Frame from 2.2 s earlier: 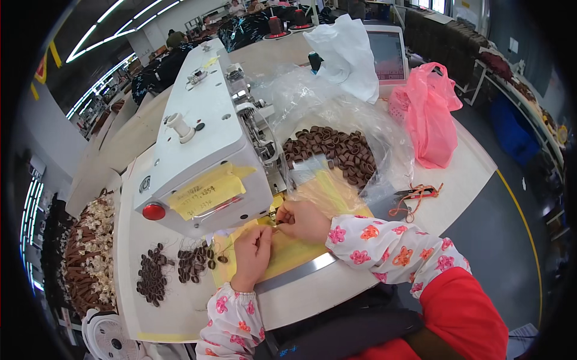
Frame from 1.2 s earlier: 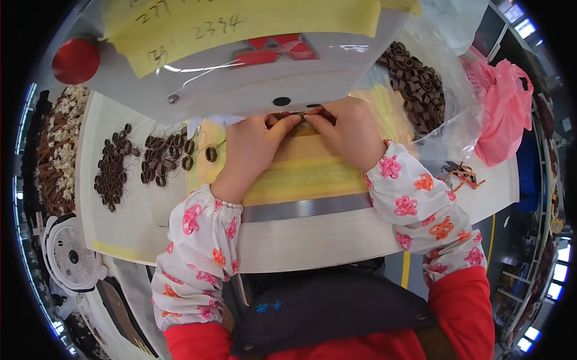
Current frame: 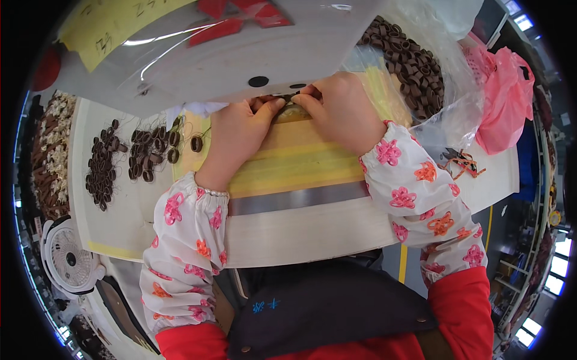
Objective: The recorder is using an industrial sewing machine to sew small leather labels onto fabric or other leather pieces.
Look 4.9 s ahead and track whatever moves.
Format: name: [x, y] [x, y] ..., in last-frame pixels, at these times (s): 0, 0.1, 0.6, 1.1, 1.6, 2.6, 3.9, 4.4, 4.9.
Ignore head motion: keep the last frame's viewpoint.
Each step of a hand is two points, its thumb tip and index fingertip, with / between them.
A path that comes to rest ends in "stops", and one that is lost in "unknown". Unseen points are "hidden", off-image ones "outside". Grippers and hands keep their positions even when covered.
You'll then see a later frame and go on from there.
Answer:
small brown leather loop: [288, 100] [280, 101] [288, 98] [223, 128] [215, 133] [198, 142] stops
small brown leather loop: hidden hidden hidden hidden [317, 109] hidden [289, 103] [288, 96] [284, 97]
left hand: [281, 102]/[266, 113] [278, 103]/[264, 112] [280, 106]/[269, 113] [207, 127]/[206, 132] [271, 107]/[261, 97] [283, 128]/[274, 129] [279, 103]/[268, 102] [276, 100]/[268, 97] [273, 101]/[263, 100]
right hand: [298, 101]/[309, 95] [296, 101]/[308, 96] [300, 99]/[311, 96] [433, 97]/[438, 88] [331, 109]/[320, 97] [289, 135]/[285, 120] [300, 97]/[306, 92] stops

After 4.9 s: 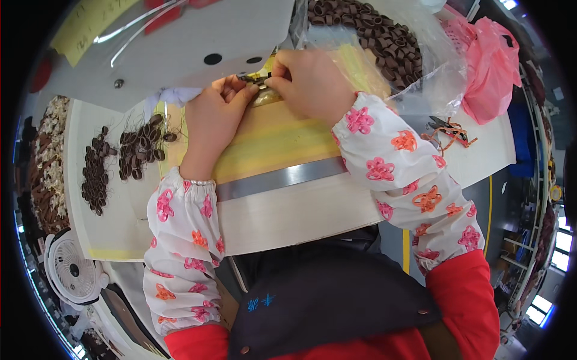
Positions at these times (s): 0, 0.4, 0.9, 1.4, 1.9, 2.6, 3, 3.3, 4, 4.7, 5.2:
small brown leather loop: [261, 82] [265, 89] [269, 99] [267, 88] [268, 87] [263, 87] [264, 87] [256, 86] [227, 98] [189, 117] [189, 117]
small brown leather loop: hidden hidden hidden hidden hidden hidden hidden hidden hidden [383, 65] [283, 107]
left hand: [250, 88]/[242, 88] [266, 125]/[269, 118] [256, 102]/[257, 96] [260, 95]/[252, 96] [259, 88]/[252, 99] [256, 87]/[244, 103] [258, 88]/[247, 99] [254, 91]/[245, 100] [229, 117]/[221, 91] [240, 95]/[239, 90] [273, 108]/[263, 108]
right hand: [273, 82]/[285, 76] [272, 110]/[275, 102] [273, 103]/[282, 98] [274, 87]/[277, 80] [276, 82]/[280, 77] [273, 81]/[278, 77] [274, 82]/[282, 80] [268, 95]/[274, 92] [415, 358]/[402, 352] [390, 69]/[387, 62] [275, 113]/[266, 90]

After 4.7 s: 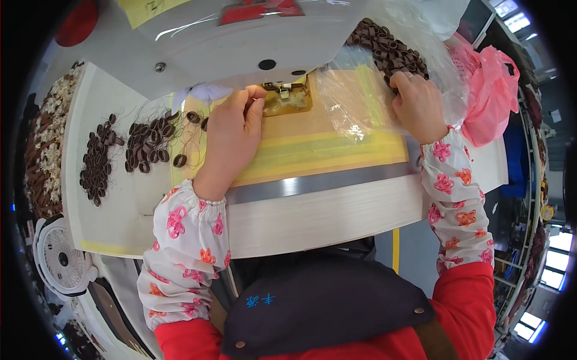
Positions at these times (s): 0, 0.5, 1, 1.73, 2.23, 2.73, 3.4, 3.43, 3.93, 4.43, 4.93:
small brown leather loop: [394, 88] [302, 119] [295, 109] [286, 96] [284, 95] [280, 94] [287, 106] [287, 107] [292, 118] [287, 98] [286, 96]
left hand: [260, 102]/[259, 97] [293, 118]/[281, 118] [286, 115]/[279, 114] [279, 99]/[269, 100] [280, 97]/[267, 100] [272, 97]/[260, 102] [279, 144]/[287, 134] [280, 146]/[289, 135] [274, 118]/[275, 110] [279, 103]/[269, 104] [280, 98]/[265, 111]
right hand: [400, 92]/[398, 86] [294, 124]/[290, 101] [295, 116]/[297, 103] [295, 94]/[298, 90] [299, 93]/[307, 91] [292, 94]/[299, 88] [288, 114]/[294, 108] [288, 117]/[293, 110] [296, 121]/[303, 119] [296, 97]/[299, 91] [296, 95]/[299, 90]

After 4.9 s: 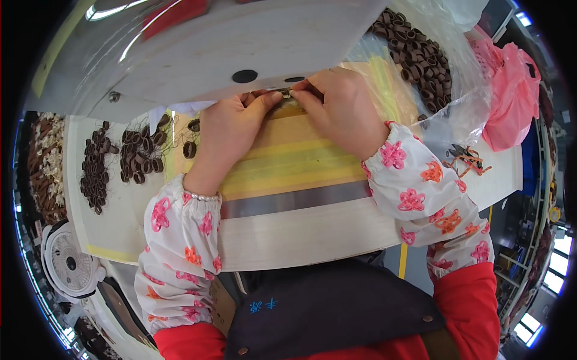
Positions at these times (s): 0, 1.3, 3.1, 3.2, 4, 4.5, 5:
small brown leather loop: hidden hidden hidden hidden [296, 115] [287, 95] [286, 91]
left hand: [280, 96]/[264, 110] [274, 97]/[256, 114] [279, 124]/[276, 120] [280, 123]/[277, 118] [277, 119]/[273, 114] [278, 100]/[268, 97] [277, 94]/[266, 94]
right hand: [297, 92]/[301, 86] [297, 88]/[309, 83] [290, 131]/[283, 113] [291, 131]/[284, 112] [293, 122]/[289, 108] [299, 96]/[303, 88] [297, 90]/[302, 84]

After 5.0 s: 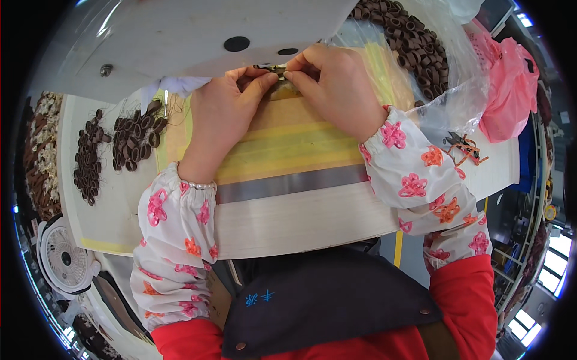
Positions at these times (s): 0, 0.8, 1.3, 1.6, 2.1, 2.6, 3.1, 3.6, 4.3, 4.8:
small brown leather loop: [281, 75] [280, 72] [279, 72] [289, 108] [305, 128] [293, 101] [281, 79] [280, 77] [272, 77] [279, 74]
left hand: [273, 77]/[261, 79] [270, 77]/[258, 82] [265, 78]/[252, 83] [280, 132]/[283, 121] [284, 143]/[293, 131] [270, 104]/[273, 94] [274, 89]/[262, 90] [272, 81]/[251, 106] [264, 80]/[248, 97] [268, 79]/[251, 96]
right hand: [293, 73]/[297, 68] [290, 73]/[301, 68] [289, 74]/[302, 69] [285, 97]/[293, 92] [290, 104]/[290, 101] [292, 118]/[301, 105] [288, 81]/[292, 70] [296, 75]/[298, 72] [289, 75]/[301, 69] [289, 73]/[301, 71]

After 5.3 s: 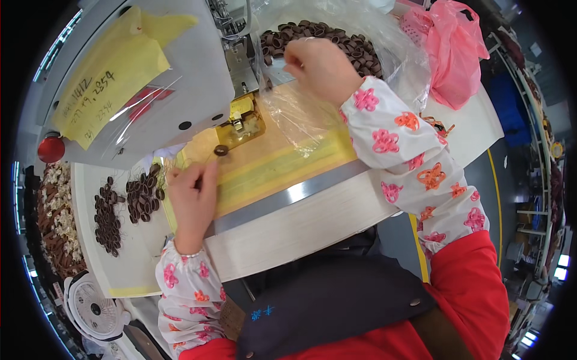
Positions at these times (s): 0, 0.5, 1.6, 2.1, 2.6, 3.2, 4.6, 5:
small brown leather loop: [221, 150] hidden [185, 163] [185, 163] [185, 163] [185, 163] hidden hidden
small brown leather loop: hidden hidden [241, 145] [245, 133] [250, 141] [243, 149] [242, 125] [242, 124]
left hand: [215, 165]/[209, 175] [223, 151]/[214, 131] [237, 149]/[235, 145] [235, 151]/[238, 145] [243, 146]/[236, 146] [250, 151]/[247, 147] [239, 127]/[233, 129] [239, 128]/[230, 129]
right hand: [288, 68]/[293, 62] [318, 42]/[316, 34] [254, 144]/[246, 140] [253, 138]/[250, 124] [253, 142]/[245, 133] [257, 152]/[236, 143] [251, 120]/[253, 117] [252, 120]/[259, 115]

